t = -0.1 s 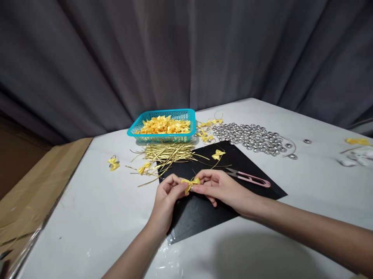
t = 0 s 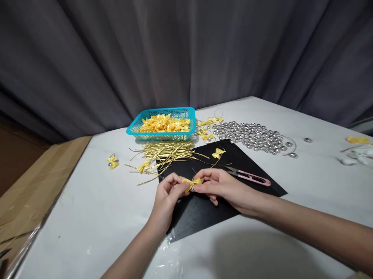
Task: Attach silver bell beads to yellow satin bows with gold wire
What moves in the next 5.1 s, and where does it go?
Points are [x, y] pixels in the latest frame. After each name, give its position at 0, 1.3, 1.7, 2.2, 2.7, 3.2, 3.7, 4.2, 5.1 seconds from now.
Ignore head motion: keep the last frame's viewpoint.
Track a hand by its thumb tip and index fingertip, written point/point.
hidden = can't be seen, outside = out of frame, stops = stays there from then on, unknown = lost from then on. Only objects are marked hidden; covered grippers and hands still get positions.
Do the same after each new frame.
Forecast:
thin gold wire strand: hidden hidden [199, 183] [202, 173] [217, 158] [221, 176] [206, 200] [210, 198] [222, 171]
left hand: [190, 181]/[183, 189] [202, 189]/[192, 189] [197, 188]/[193, 187] [194, 184]/[194, 186] [193, 182]/[194, 181] [190, 178]/[189, 175] [192, 179]/[186, 179] [198, 185]/[198, 179] [190, 182]/[191, 196]
right hand: [191, 188]/[194, 184] [195, 176]/[192, 181] [200, 168]/[202, 174] [210, 151]/[210, 157] [256, 121]/[251, 122] [224, 140]/[229, 147] [196, 176]/[197, 188] [199, 171]/[195, 181] [229, 135]/[222, 141]

